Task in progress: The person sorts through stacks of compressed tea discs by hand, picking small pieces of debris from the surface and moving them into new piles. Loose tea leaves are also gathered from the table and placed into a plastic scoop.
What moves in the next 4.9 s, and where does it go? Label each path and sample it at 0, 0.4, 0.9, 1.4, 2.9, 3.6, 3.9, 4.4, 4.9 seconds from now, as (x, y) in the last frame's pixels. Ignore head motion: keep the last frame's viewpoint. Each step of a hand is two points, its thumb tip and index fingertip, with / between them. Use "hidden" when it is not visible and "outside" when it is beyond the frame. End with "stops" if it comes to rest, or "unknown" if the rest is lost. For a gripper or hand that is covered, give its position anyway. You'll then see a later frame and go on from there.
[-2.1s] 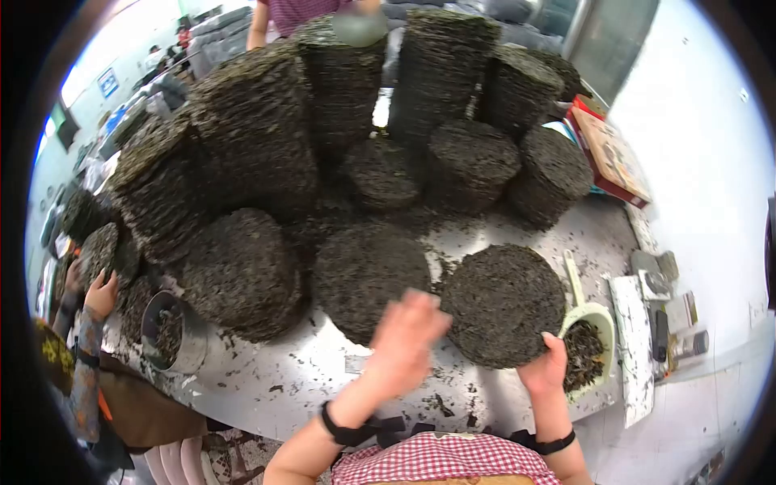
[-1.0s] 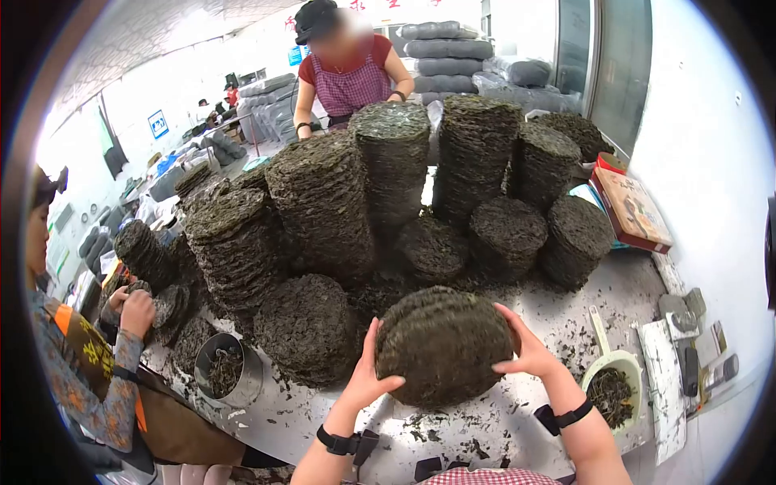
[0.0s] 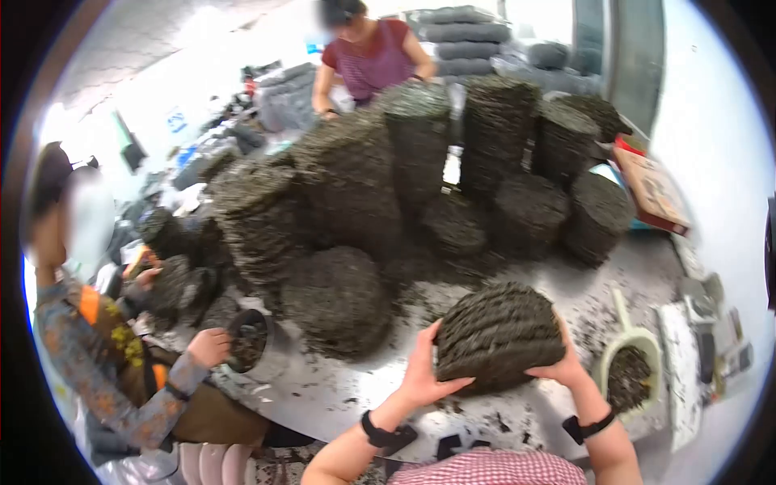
short stack of dark tea discs: (500, 338) (314, 257) (322, 260) stops
stack of dark tea discs: (597, 218) (597, 218) (598, 215) (588, 261) (561, 349) (560, 349) (567, 354) (567, 354) (569, 335)
round dark tea disc: hidden hidden hidden hidden (570, 339) (453, 283) (547, 298) (575, 320) (473, 252)
left hand: (468, 380)/(438, 318) (268, 276)/(284, 271) (397, 350)/(391, 323) (530, 384)/(553, 355) (536, 399)/(561, 344) (405, 310)/(421, 303) (504, 353)/(523, 319) (551, 389)/(573, 349) (434, 293)/(434, 272)
right hand: (528, 374)/(551, 310) (499, 334)/(501, 284) (598, 235)/(600, 200) (611, 298)/(606, 268) (628, 334)/(618, 321) (604, 350)/(618, 323) (625, 333)/(604, 310) (622, 343)/(608, 318) (601, 352)/(605, 327)

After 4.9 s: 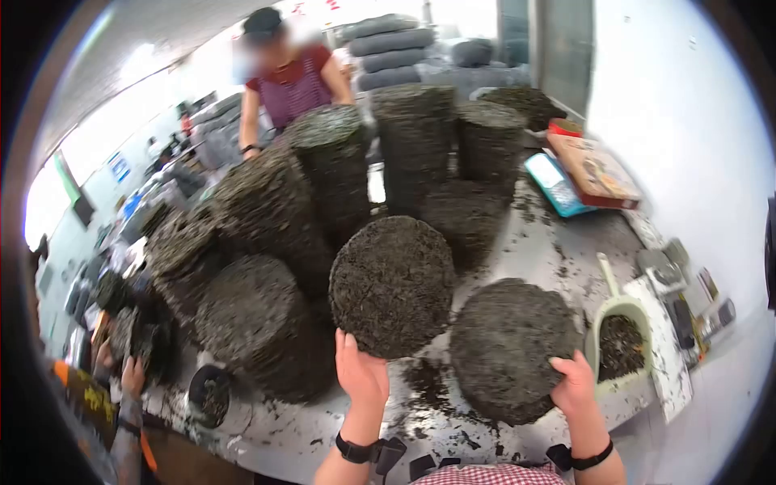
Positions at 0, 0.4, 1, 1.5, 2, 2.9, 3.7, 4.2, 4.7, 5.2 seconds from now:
round dark tea disc: (392, 286) (378, 309) (416, 316) (494, 352) (399, 332) (395, 348) (413, 337) hidden hidden hidden
round dark tea disc: hidden hidden hidden hidden (511, 352) (511, 352) (489, 312) (397, 348) stops
left hand: (355, 338)/(353, 314) (335, 351)/(337, 333) (363, 348)/(376, 337) (432, 359)/(427, 346) (391, 382)/(374, 358) (370, 372)/(351, 356) (444, 362)/(453, 341) (360, 375)/(336, 354) (480, 403)/(485, 376) (414, 399)/(411, 378)
right hand: (555, 363)/(555, 334) (565, 355)/(565, 329) (560, 365)/(539, 360) (544, 385)/(552, 383) (388, 375)/(386, 369) (608, 352)/(611, 334) (560, 362)/(566, 327) (561, 356)/(566, 331) (512, 355)/(513, 351) (628, 341)/(629, 338)

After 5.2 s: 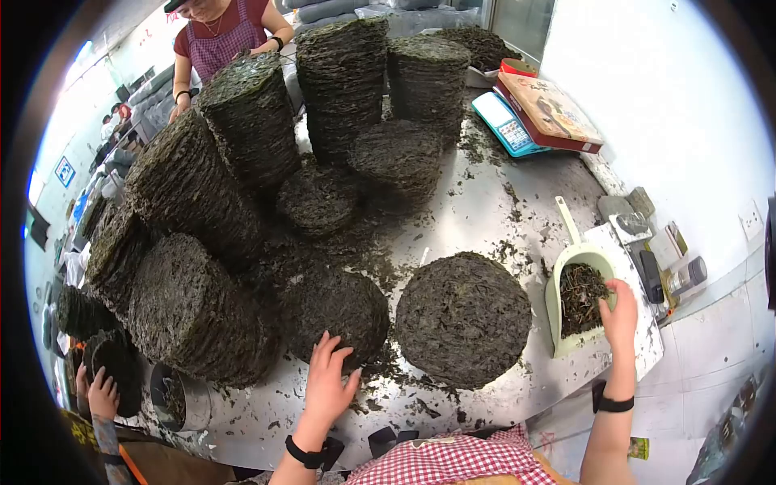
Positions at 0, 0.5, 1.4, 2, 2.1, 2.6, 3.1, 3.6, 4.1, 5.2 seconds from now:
round dark tea disc: (463, 318) (459, 322) (319, 319) hidden hidden hidden hidden hidden hidden hidden
round dark tea disc: hidden hidden (460, 320) (323, 308) (326, 319) (326, 319) hidden hidden hidden hidden
round dark tea disc: hidden hidden hidden (453, 319) (453, 319) (456, 316) (329, 313) (329, 313) hidden hidden
round dark tea disc: hidden hidden hidden hidden hidden hidden (457, 315) (464, 313) (331, 310) (331, 310)
left hand: (358, 373)/(351, 350) (456, 391)/(456, 343) (454, 393)/(457, 344) (279, 329)/(280, 318) (301, 344)/(269, 321) (458, 378)/(463, 337) (363, 359)/(328, 316) (458, 380)/(472, 336) (300, 332)/(272, 302) (464, 374)/(458, 328)
right hand: (595, 297)/(597, 294) (539, 317)/(524, 295) (530, 327)/(522, 297) unknown

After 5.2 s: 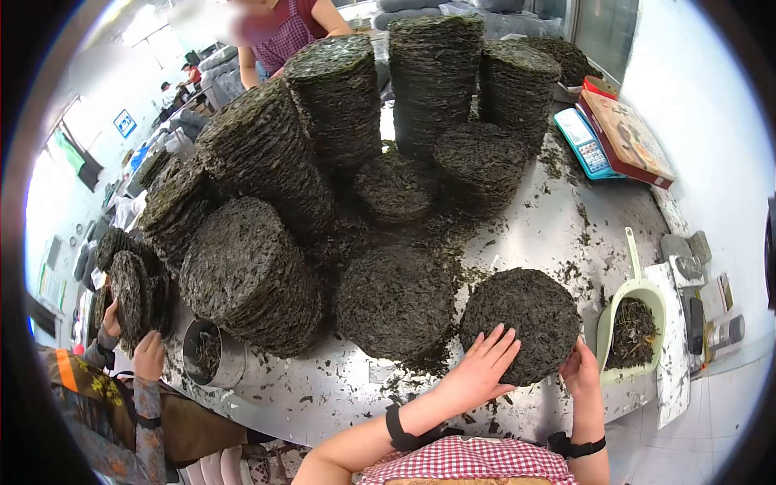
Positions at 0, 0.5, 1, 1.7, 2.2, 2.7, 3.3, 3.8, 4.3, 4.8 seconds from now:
stack of dark tea discs: (519, 330) (519, 330) (519, 330) (555, 306) (550, 315) (529, 315) (529, 321) (549, 311) (530, 313) (543, 311)
round dark tea disc: (520, 325) (533, 316) (408, 289) (408, 289) (408, 289) hidden hidden hidden hidden hidden
round dark tea disc: hidden hidden (529, 329) (569, 302) (561, 312) (405, 288) (402, 295) (402, 295) hidden hidden
round dark tea disc: hidden hidden hidden hidden hidden (531, 312) (530, 316) (545, 294) (403, 289) (403, 289)
left hand: (512, 387)/(518, 341) (503, 363)/(522, 326) (466, 384)/(460, 351) (557, 368)/(570, 322) (543, 367)/(561, 326) (358, 276)/(371, 271) (521, 393)/(541, 336) (518, 342)/(537, 312) (419, 334)/(404, 286) (532, 366)/(550, 331)
right hand: (580, 338)/(566, 332) (584, 339)/(567, 333) (566, 357)/(580, 328) (591, 347)/(580, 316) (579, 368)/(570, 327) (577, 364)/(558, 332) (573, 369)/(557, 334) (582, 354)/(570, 322) (567, 361)/(552, 328) (571, 361)/(568, 320)

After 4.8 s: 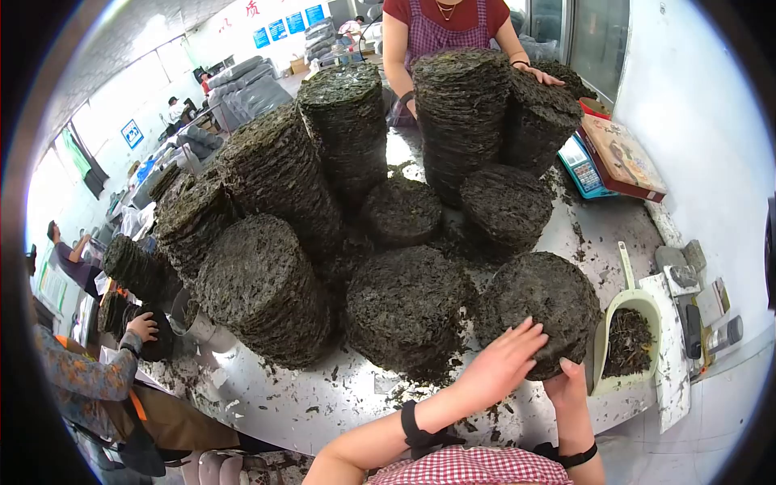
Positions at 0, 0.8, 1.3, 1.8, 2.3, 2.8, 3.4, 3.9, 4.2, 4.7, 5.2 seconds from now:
stack of dark tea discs: (538, 320) (506, 328) (506, 328) (506, 328) (506, 328) (529, 331) (549, 330) (539, 339) (535, 342) (512, 361) (512, 361)
round dark tea disc: (538, 313) (400, 306) (400, 307) (400, 307) (400, 307) (400, 307) hidden hidden hidden hidden hidden
round dark tea disc: hidden (504, 325) (504, 325) (504, 325) (504, 325) (522, 326) (400, 284) (400, 304) (400, 304) hidden hidden
round dark tea disc: hidden hidden hidden hidden hidden hidden (543, 327) (538, 333) (534, 336) (419, 289) (400, 323)
left hand: (529, 369)/(544, 335) (405, 353)/(413, 321) (406, 353)/(410, 322) (396, 368)/(407, 336) (395, 369)/(400, 333) (515, 365)/(527, 331) (354, 292)/(339, 267) (528, 397)/(538, 346) (518, 397)/(538, 362) (348, 299)/(360, 283) (339, 319)/(314, 286)
right hand: (565, 363)/(562, 327) (433, 352)/(435, 342) (425, 348)/(426, 334) (430, 370)/(429, 362) (619, 354)/(622, 351) (564, 360)/(569, 354) (582, 362)/(569, 336) (580, 369)/(562, 340) (575, 376)/(561, 341) (566, 369)/(570, 354) (450, 314)/(450, 287)

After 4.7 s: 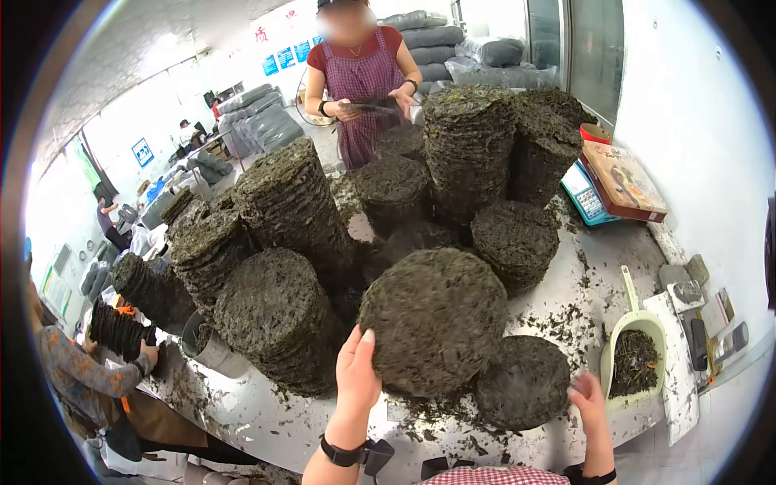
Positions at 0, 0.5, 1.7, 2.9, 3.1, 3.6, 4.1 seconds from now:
round dark tea disc: (433, 321) (415, 353) (392, 351) stops
left hand: (368, 332)/(378, 317) (358, 350)/(335, 319) (415, 377)/(406, 340) stops
right hand: (573, 391)/(577, 378) (462, 344)/(461, 319) (462, 308)/(464, 310) (449, 310)/(450, 306) (440, 299)/(444, 296) (448, 314)/(446, 309) (469, 309)/(470, 309)

